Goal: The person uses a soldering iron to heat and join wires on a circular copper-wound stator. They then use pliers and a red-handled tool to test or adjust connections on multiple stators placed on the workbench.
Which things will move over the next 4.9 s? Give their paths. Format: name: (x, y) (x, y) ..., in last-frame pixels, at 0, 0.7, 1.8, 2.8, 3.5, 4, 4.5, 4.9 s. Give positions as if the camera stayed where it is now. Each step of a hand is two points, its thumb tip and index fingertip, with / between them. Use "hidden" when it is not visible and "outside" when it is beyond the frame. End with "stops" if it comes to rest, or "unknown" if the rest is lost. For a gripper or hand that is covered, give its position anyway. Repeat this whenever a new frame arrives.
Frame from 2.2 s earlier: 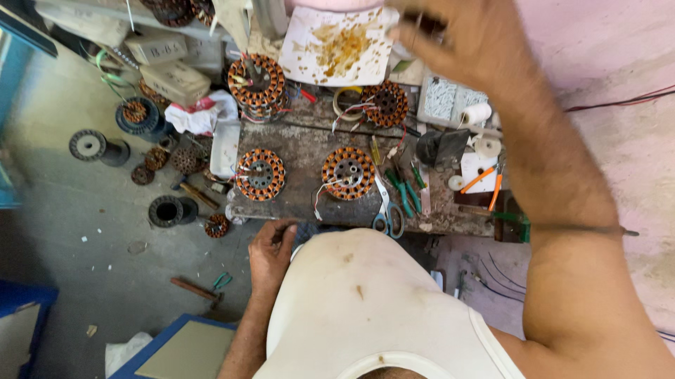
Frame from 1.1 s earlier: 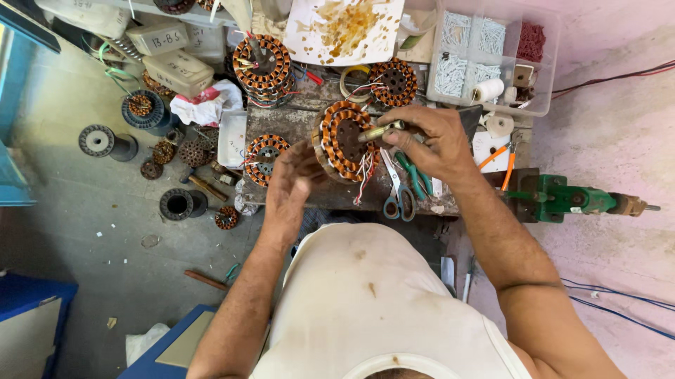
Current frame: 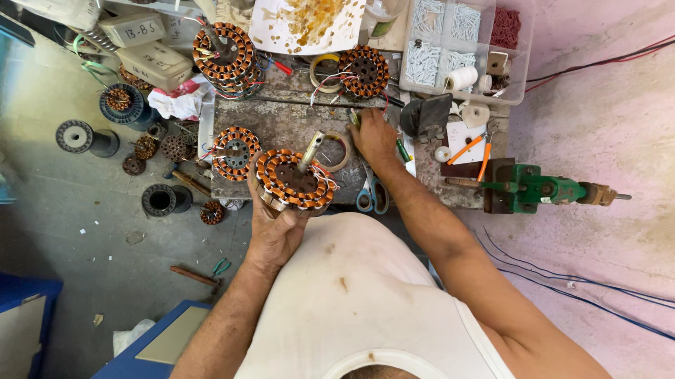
copper-wound stator with metal shaft: (294, 180) (299, 174) (320, 155) (403, 110) (402, 109) (401, 106) stops
yellow lighter: (354, 119) (395, 96) (409, 139) (422, 136) (420, 139) (423, 128) (424, 135) (427, 129)
left hand: (291, 218)/(260, 155) (296, 215)/(264, 144) (330, 197)/(280, 121) (429, 162)/(389, 87) (426, 160)/(389, 85) (426, 159)/(386, 82) (423, 159)/(384, 79) (421, 158)/(381, 79)
right hand: (350, 127)/(363, 116) (403, 97)/(399, 93) (401, 153)/(402, 118) (433, 122)/(408, 147) (410, 139)/(406, 147) (415, 132)/(410, 128) (439, 119)/(404, 133) (442, 117)/(407, 132)

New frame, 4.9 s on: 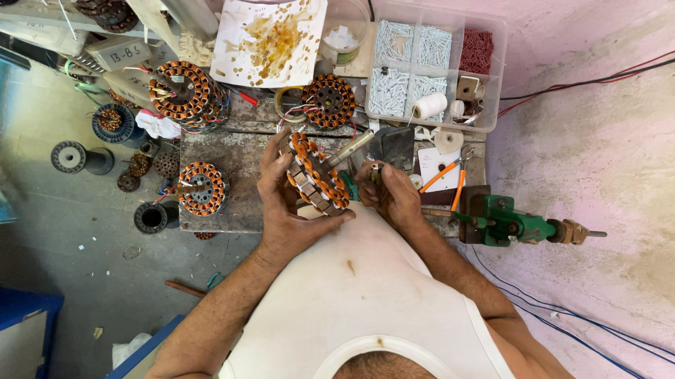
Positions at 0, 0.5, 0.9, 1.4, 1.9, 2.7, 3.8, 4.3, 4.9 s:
copper-wound stator with metal shaft: (317, 174) (318, 174) (317, 174) (320, 176) (324, 176) (326, 176) (325, 176) (318, 177) (278, 201)
yellow lighter: (377, 175) (379, 181) (377, 178) (373, 181) (366, 182) (365, 183) (367, 181) (376, 174) (346, 157)
left hand: (355, 219)/(289, 155) (355, 218)/(292, 155) (354, 220)/(292, 155) (356, 220)/(292, 158) (359, 221)/(299, 161) (360, 221)/(302, 162) (359, 219)/(300, 159) (356, 222)/(293, 163) (284, 239)/(242, 172)
right hand: (389, 164)/(357, 177) (391, 166)/(365, 189) (393, 164)/(355, 182) (383, 168)/(360, 193) (377, 169)/(354, 188) (373, 171)/(355, 187) (376, 170)/(356, 188) (390, 156)/(362, 162) (347, 165)/(349, 141)

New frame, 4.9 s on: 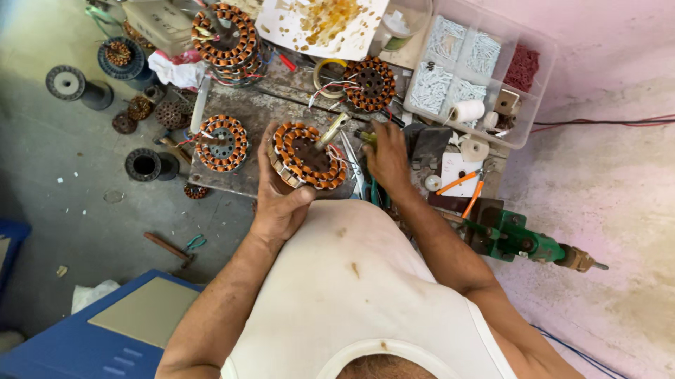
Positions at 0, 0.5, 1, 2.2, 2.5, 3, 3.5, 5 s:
copper-wound stator with metal shaft: (308, 157) (291, 174) (268, 165) (284, 160) stops
yellow lighter: (366, 137) (349, 141) (331, 145) stops
left hand: (312, 194)/(274, 122) (261, 193)/(280, 143) (245, 188)/(250, 172) (290, 190)/(293, 181) (296, 189)/(297, 181) (298, 187)/(298, 180) stops
right hand: (366, 145)/(374, 121) (315, 158)/(314, 139) (277, 173)/(276, 157) (306, 192)/(308, 192) (318, 190)/(311, 198) (303, 190)/(309, 187) (310, 188)/(316, 192) (311, 187)/(314, 189)

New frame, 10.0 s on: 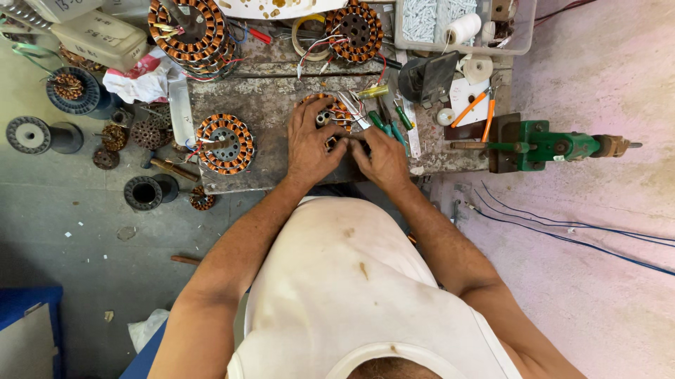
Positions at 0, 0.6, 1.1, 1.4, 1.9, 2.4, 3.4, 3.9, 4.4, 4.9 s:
copper-wound stator with metal shaft: (324, 120) (323, 119) (323, 119) (323, 120) (324, 121) (323, 121) (322, 121) (300, 100) (304, 107) (330, 109)
left hand: (343, 142)/(341, 137) (343, 142)/(342, 138) (344, 142)/(342, 137) (344, 142)/(342, 137) (344, 143)/(342, 137) (344, 143)/(342, 138) (342, 144)/(341, 137) (320, 120)/(314, 106) (309, 105)/(301, 89) (338, 114)/(336, 97)
right hand: (352, 143)/(358, 138) (360, 133)/(362, 150) (356, 138)/(360, 139) (365, 134)/(365, 152) (354, 138)/(360, 140) (359, 143)/(366, 142) (358, 139)/(360, 148) outside unknown

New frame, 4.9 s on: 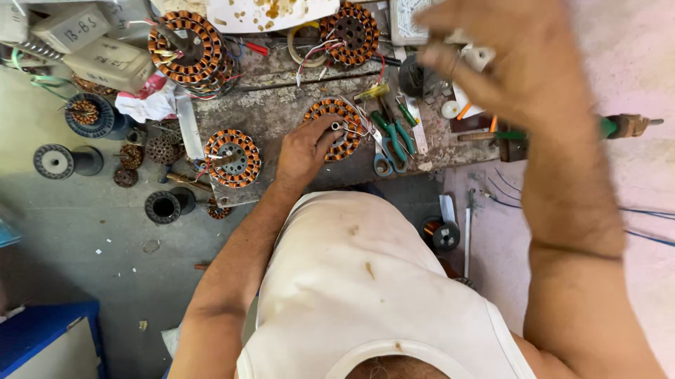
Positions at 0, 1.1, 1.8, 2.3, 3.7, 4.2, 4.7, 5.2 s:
copper-wound stator with metal shaft: (332, 130) (331, 130) (326, 126) (325, 125) (350, 128) (355, 125) (348, 125) (348, 131)
blue-handled scissors: (380, 146) (375, 144) (384, 200) (373, 200) (388, 144) stops
left hand: (340, 133)/(337, 117) (350, 157)/(347, 152) (350, 155)/(345, 151) (348, 152)/(346, 149) (360, 130)/(351, 118) (357, 130)/(354, 111) (357, 138)/(357, 116) (344, 150)/(338, 146)

